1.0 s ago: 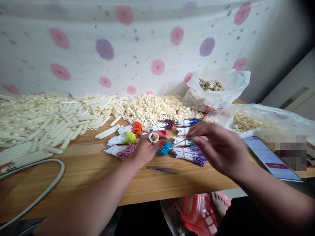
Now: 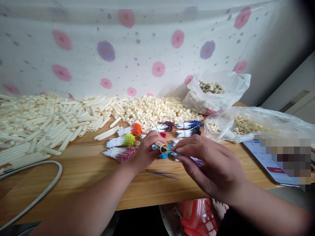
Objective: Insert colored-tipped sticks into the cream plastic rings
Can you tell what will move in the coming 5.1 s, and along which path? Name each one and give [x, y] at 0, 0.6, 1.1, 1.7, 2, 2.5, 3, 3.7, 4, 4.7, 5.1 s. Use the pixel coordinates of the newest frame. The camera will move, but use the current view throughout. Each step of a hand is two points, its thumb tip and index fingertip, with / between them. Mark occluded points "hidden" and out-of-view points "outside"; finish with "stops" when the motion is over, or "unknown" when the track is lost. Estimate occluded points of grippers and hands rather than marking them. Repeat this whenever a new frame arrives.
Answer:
cream slotted plastic pen barrel: [162, 148] [167, 144] [164, 138] [147, 133] [148, 132] [146, 131] [155, 134] [164, 146] [156, 140] [154, 141] [156, 144]
light-blue-tipped stick: [172, 153] [171, 145] [164, 138] hidden hidden hidden hidden hidden hidden hidden hidden
red-tipped stick: hidden hidden hidden hidden hidden hidden hidden [173, 147] [173, 146] [177, 155] [163, 156]
left hand: [168, 148]/[166, 149] [166, 148]/[172, 140] [161, 140]/[162, 135] [156, 133]/[155, 137] [157, 134]/[156, 137] [156, 133]/[155, 137] [159, 138]/[157, 141] [171, 152]/[168, 155] [170, 148]/[166, 154] [160, 139]/[160, 140] [161, 142]/[162, 144]
right hand: [181, 157]/[175, 158] [181, 148]/[178, 149] [177, 145]/[169, 141] [161, 135]/[160, 136] [162, 135]/[161, 137] [162, 135]/[162, 137] [167, 137]/[168, 137] [176, 149]/[176, 149] [176, 150]/[173, 144] [207, 169]/[192, 168] [181, 169]/[169, 170]

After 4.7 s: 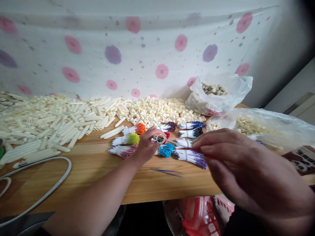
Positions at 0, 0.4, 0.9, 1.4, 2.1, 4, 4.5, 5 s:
cream slotted plastic pen barrel: [159, 139] [161, 142] [162, 142] [162, 143] [165, 137] [157, 137] [151, 135] [127, 118]
red-tipped stick: [185, 147] [171, 150] [170, 149] [171, 151] [176, 139] hidden hidden hidden
left hand: [165, 138]/[165, 139] [166, 140]/[167, 142] [166, 141]/[167, 143] [166, 141]/[168, 144] [169, 146]/[169, 135] [166, 138]/[161, 142] [163, 136]/[158, 141] [140, 119]/[136, 123]
right hand: [211, 160]/[198, 158] [187, 162]/[177, 161] [183, 162]/[174, 160] [184, 165]/[176, 166] [185, 147]/[180, 145] unknown

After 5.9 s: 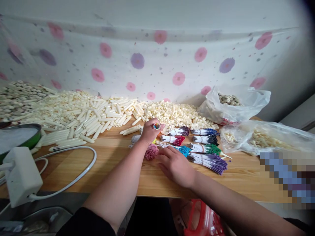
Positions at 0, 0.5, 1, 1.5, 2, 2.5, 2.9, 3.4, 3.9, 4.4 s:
cream slotted plastic pen barrel: [156, 127] [171, 135] [175, 140] [219, 150] [209, 154] [208, 154] [209, 155] [214, 155] stops
cream plastic cap with stem: hidden hidden hidden [281, 150] [247, 158] [237, 157] [235, 156] [233, 155] [232, 155] [227, 156]
left hand: [165, 125]/[160, 129] [179, 134]/[170, 139] [185, 139]/[177, 144] [228, 154]/[216, 157] [217, 158]/[209, 160] [213, 157]/[210, 161] [215, 161]/[213, 163] [209, 158]/[206, 163] [219, 162]/[208, 166] [211, 160]/[204, 162]
right hand: [160, 163]/[157, 162] [240, 151]/[234, 151] [227, 152]/[220, 150] [281, 156]/[286, 147] [249, 163]/[250, 158] [236, 162]/[233, 150] [235, 168]/[232, 147] [241, 157]/[236, 157] [241, 157]/[236, 157] [233, 156]/[233, 163]

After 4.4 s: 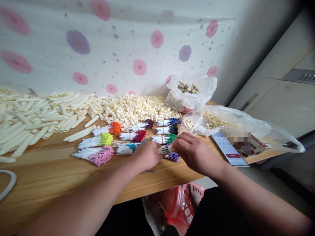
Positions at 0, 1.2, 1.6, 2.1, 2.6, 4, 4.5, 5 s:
cream slotted plastic pen barrel: [163, 149] [167, 138] [168, 140] [201, 87] hidden hidden hidden hidden
cream plastic cap with stem: [171, 148] [172, 130] [173, 133] [217, 82] hidden hidden hidden hidden
cream slotted plastic pen barrel: [81, 134] [81, 134] [81, 134] [81, 134] [81, 134] [78, 132] [97, 123] [105, 120]
left hand: [165, 152]/[159, 156] [169, 141]/[166, 150] [169, 143]/[167, 153] [166, 137]/[167, 138] [168, 144]/[168, 148] [79, 129]/[78, 128] [104, 125]/[104, 125] [104, 125]/[104, 125]
right hand: [175, 147]/[176, 154] [178, 138]/[174, 125] [180, 133]/[174, 133] [219, 81]/[216, 85] [187, 88]/[187, 88] [187, 152]/[181, 151] [114, 130]/[116, 130] unknown

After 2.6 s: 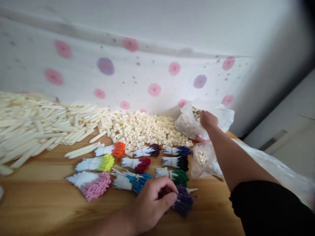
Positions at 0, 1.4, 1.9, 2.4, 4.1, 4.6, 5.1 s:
cream slotted plastic pen barrel: [86, 151] [82, 150] [103, 142] [112, 139] [149, 174] [148, 180] [152, 175]
orange-tipped stick: hidden hidden hidden hidden [227, 190] [175, 214] [166, 188]
left hand: [179, 194]/[178, 197] [85, 147]/[85, 144] [110, 146]/[110, 145] [109, 146]/[110, 143] [155, 175]/[150, 178] [152, 177]/[149, 181] [145, 178]/[152, 168]
right hand: [202, 116]/[202, 115] [205, 216]/[197, 214] [119, 155]/[120, 154] unknown

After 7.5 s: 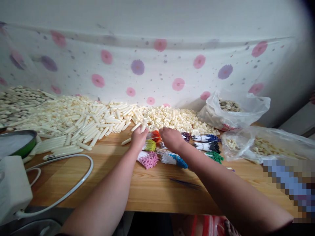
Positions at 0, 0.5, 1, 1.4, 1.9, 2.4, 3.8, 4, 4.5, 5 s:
cream slotted plastic pen barrel: [144, 126] [169, 143] [165, 137] [163, 139] [165, 147] [172, 143] [146, 128] [148, 128] [164, 139] [162, 137]
yellow-tipped stick: hidden [178, 148] [176, 142] [184, 139] [187, 145] [180, 143] hidden hidden hidden hidden
left hand: [151, 130]/[149, 131] [171, 147]/[167, 149] [173, 144]/[170, 147] [171, 142]/[169, 144] [171, 146]/[172, 147] [173, 146]/[174, 141] [145, 126]/[150, 132] [146, 126]/[151, 132] [167, 143]/[161, 144] [171, 143]/[169, 147]
right hand: [162, 137]/[160, 137] [176, 143]/[177, 145] [180, 142]/[177, 140] [191, 142]/[190, 140] [194, 151]/[192, 148] [184, 144]/[182, 144] [154, 151]/[155, 153] [155, 151]/[154, 153] [175, 143]/[176, 147] [177, 140]/[175, 140]

